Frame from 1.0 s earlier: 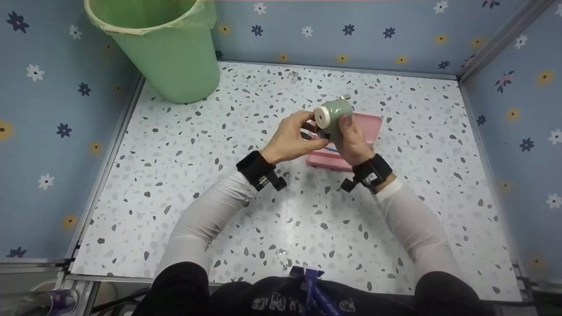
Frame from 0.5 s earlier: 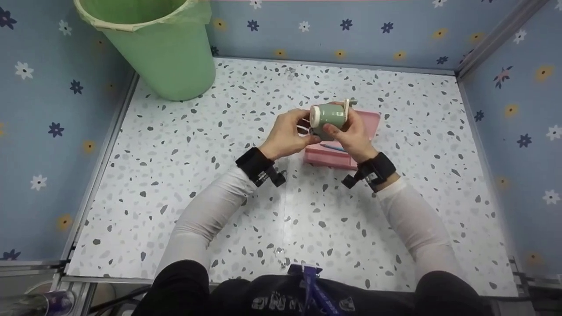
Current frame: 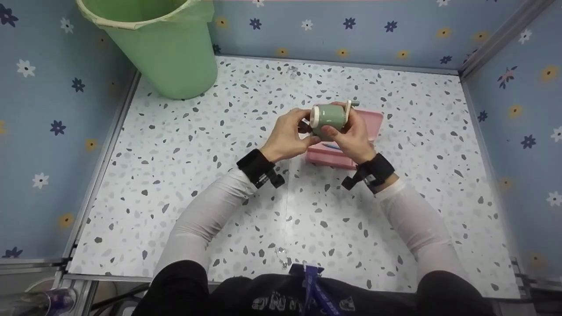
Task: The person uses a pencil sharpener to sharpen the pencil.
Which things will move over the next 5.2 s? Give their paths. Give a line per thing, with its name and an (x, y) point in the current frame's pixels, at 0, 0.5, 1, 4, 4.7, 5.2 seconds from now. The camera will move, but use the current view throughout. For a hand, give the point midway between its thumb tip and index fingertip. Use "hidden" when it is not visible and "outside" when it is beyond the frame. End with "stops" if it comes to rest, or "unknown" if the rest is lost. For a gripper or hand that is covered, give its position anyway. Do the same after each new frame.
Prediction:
green hand-crank pencil sharpener: (330, 119) (338, 116) (356, 116) (346, 129) (334, 122) (327, 124)
clear plastic shavings drawer: (306, 127) (310, 122) (273, 102) (200, 9) (302, 122) (304, 130)
left hand: (312, 123) (303, 121) (262, 100) outside (291, 118) (298, 126)
right hand: (319, 112) (327, 110) (346, 108) (336, 123) (324, 117) (315, 118)

